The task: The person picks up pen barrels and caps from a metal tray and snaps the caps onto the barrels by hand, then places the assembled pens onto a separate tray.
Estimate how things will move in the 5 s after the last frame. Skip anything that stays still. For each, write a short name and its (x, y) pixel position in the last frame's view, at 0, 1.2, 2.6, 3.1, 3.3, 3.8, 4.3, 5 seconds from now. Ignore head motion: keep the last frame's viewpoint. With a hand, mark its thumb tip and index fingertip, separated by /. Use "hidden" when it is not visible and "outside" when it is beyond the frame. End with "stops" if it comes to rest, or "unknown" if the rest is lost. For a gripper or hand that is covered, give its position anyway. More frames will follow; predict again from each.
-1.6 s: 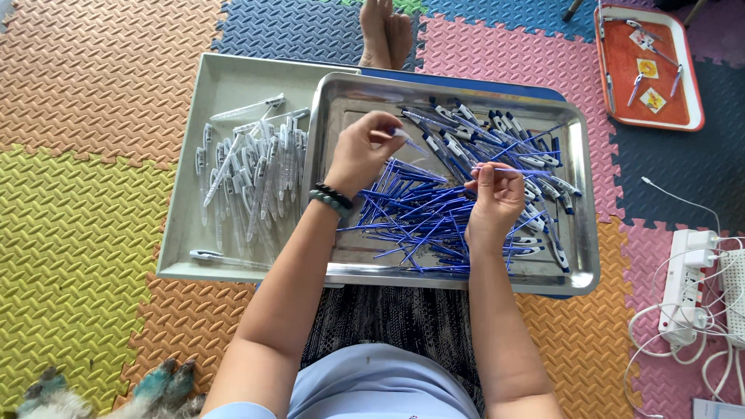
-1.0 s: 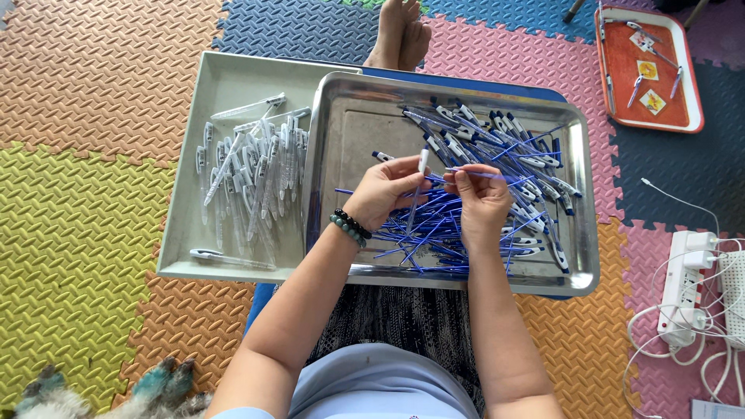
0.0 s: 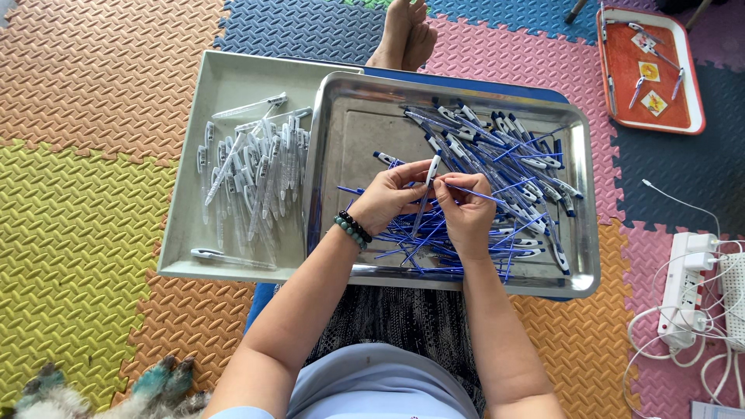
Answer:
clear pen barrel with white clip: (425, 194) (428, 201) (421, 221) (418, 213) (418, 215) (426, 209) (409, 230) (374, 168)
thin blue ink refill: (475, 193) (490, 190) (506, 193) (487, 189) (479, 190) (476, 189) (502, 188) (487, 188)
left hand: (429, 188)/(434, 160) (434, 198)/(442, 172) (427, 212)/(441, 180) (421, 204)/(434, 171) (420, 207)/(434, 172) (431, 202)/(433, 171) (422, 218)/(440, 187) (372, 185)/(377, 135)
right hand: (437, 181)/(449, 182) (460, 177)/(463, 172) (491, 166)/(479, 166) (461, 168)/(449, 179) (453, 170)/(438, 185) (452, 171)/(434, 173) (470, 168)/(464, 170) (439, 178)/(444, 181)

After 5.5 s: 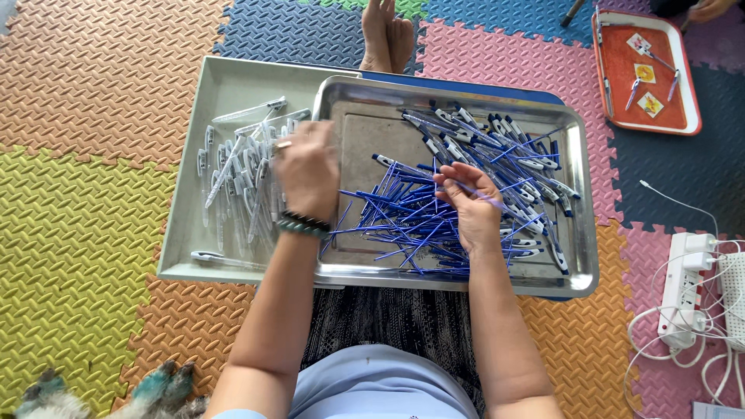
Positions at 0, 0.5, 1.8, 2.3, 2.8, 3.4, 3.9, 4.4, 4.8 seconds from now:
clear pen barrel with white clip: (406, 169) (399, 166) (418, 201) (419, 202) (420, 204) (423, 216) (427, 217) (421, 226) (421, 219)
thin blue ink refill: (478, 194) (492, 176) (470, 194) (469, 194) (466, 198) (481, 194) (485, 193) (499, 195) (483, 191)
left hand: (325, 150)/(329, 124) (378, 169)/(378, 161) (421, 206)/(422, 162) (428, 206)/(424, 161) (427, 205)/(422, 162) (427, 218)/(434, 178) (429, 224)/(438, 191) (426, 226)/(438, 184) (424, 213)/(439, 177)
right hand: (444, 179)/(453, 166) (463, 173)/(463, 174) (428, 188)/(437, 188) (426, 189)/(435, 188) (426, 189)/(436, 191) (444, 178)/(447, 175) (452, 174)/(444, 178) (477, 168)/(469, 171) (451, 171)/(440, 177)

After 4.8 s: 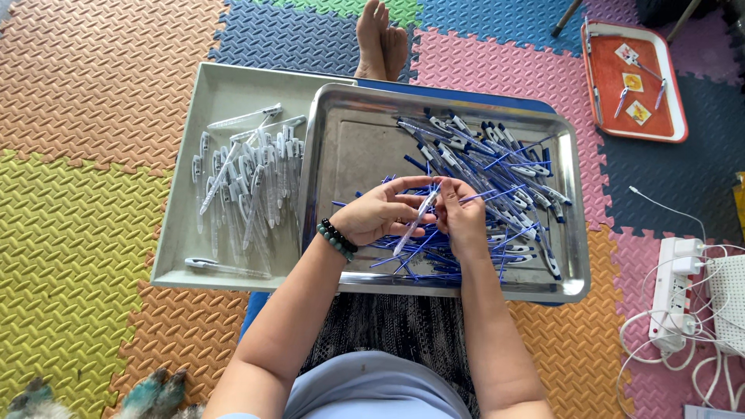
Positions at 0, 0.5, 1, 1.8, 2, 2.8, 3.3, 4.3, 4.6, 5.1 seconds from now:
clear pen barrel with white clip: (414, 223) (394, 233) (401, 213) (372, 182) (371, 183) hidden hidden hidden hidden hidden
clear pen barrel with white clip: hidden hidden hidden hidden hidden hidden (438, 164) (413, 169) (410, 170) (400, 166)
thin blue ink refill: (476, 196) (502, 202) (496, 200) (490, 198) (481, 198) (478, 198) (499, 185) (474, 176) (471, 174) (455, 179)
left hand: (418, 217)/(433, 181) (406, 225)/(433, 200) (406, 202)/(427, 177) (382, 182)/(411, 163) (386, 184)/(416, 160) (295, 136)/(281, 116) (419, 162)/(430, 163) (389, 165)/(397, 165) (380, 160)/(387, 158) (376, 167)/(375, 159)
right hand: (445, 175)/(434, 182) (498, 174)/(478, 183) (480, 174)/(463, 185) (455, 177)/(450, 177) (442, 180)/(435, 184) (454, 179)/(470, 170) (483, 177)/(490, 174) (444, 181)/(448, 180) (439, 182)/(443, 182) (430, 186)/(433, 183)

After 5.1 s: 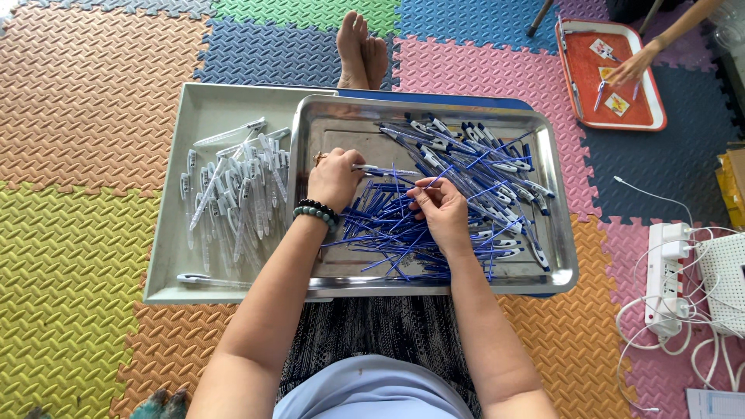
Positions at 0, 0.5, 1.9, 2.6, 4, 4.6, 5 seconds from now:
clear pen barrel with white clip: (385, 171) (382, 169) (387, 199) (400, 206) stops
thin blue ink refill: (438, 179) (430, 186) (452, 187) (441, 188) stops
left hand: (362, 173)/(361, 165) (360, 172)/(360, 163) (396, 180)/(402, 166) (402, 198)/(407, 169) stops
right hand: (414, 188)/(417, 185) (417, 186)/(420, 185) (430, 181)/(434, 183) (414, 189)/(425, 186) (411, 190)/(424, 188) (408, 191)/(416, 188) (406, 191)/(411, 191)

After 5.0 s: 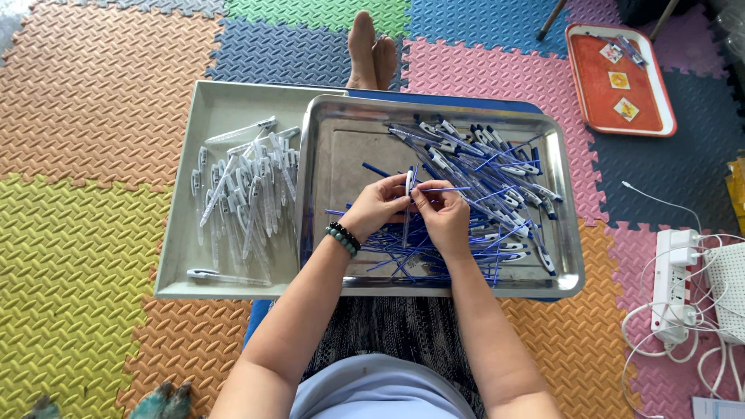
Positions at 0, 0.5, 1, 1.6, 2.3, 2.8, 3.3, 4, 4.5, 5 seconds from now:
clear pen barrel with white clip: (407, 206) (407, 205) (407, 208) (406, 208) (406, 207) (408, 208) (408, 208) (409, 216) (410, 220) (404, 233)
thin blue ink refill: (443, 190) (445, 189) (442, 190) (445, 189) (443, 191) (441, 193) (441, 195) (472, 192) (474, 191) (494, 196)
left hand: (412, 199)/(412, 173) (411, 204)/(411, 174) (411, 205)/(411, 176) (412, 205)/(411, 175) (411, 205)/(410, 176) (411, 204)/(408, 176) (412, 205)/(409, 178) (414, 217)/(428, 193) (414, 222)/(427, 197) (410, 229)/(431, 201)
right hand: (413, 190)/(418, 190) (416, 190)/(420, 189) (415, 192)/(419, 191) (416, 190)/(421, 190) (417, 193)/(422, 192) (416, 195)/(419, 193) (414, 196)/(416, 194) (440, 176)/(434, 184) (447, 175)/(437, 180) (476, 174)/(464, 174)

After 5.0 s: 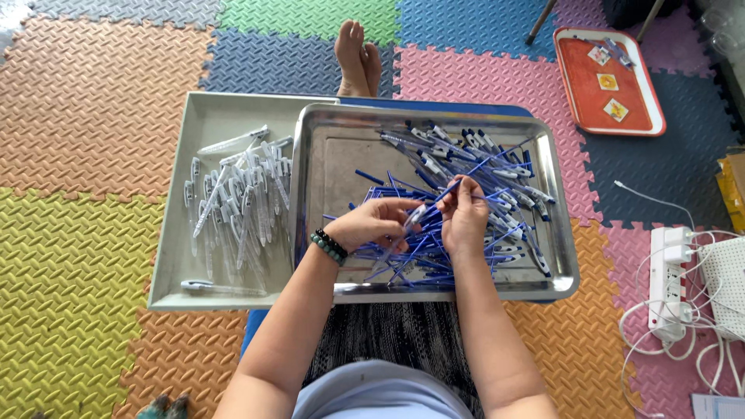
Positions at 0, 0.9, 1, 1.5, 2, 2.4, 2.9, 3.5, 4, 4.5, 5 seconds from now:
clear pen barrel with white clip: (398, 239) (399, 239) (394, 226) (404, 168) (408, 173) (403, 184) (367, 177) (264, 151) hidden hidden hidden
thin blue ink refill: (487, 199) (460, 194) (466, 198) (488, 198) (487, 199) (473, 195) (478, 196) (461, 196) (467, 195) (464, 187) hidden
left hand: (404, 234)/(424, 206) (403, 232)/(417, 183) (394, 212)/(404, 177) (417, 189)/(417, 186) (414, 188)/(411, 191) (417, 186)/(413, 184) (385, 194)/(385, 188) (260, 175)/(249, 135) (265, 176)/(268, 150) (374, 185)/(378, 166) (411, 214)/(409, 189)
right hand: (468, 178)/(457, 179) (431, 182)/(425, 191) (441, 180)/(439, 184) (465, 176)/(458, 180) (469, 177)/(461, 183) (449, 176)/(446, 183) (452, 177)/(442, 188) (425, 184)/(427, 184) (432, 182)/(433, 180) (429, 186)/(432, 185) (455, 194)/(466, 184)

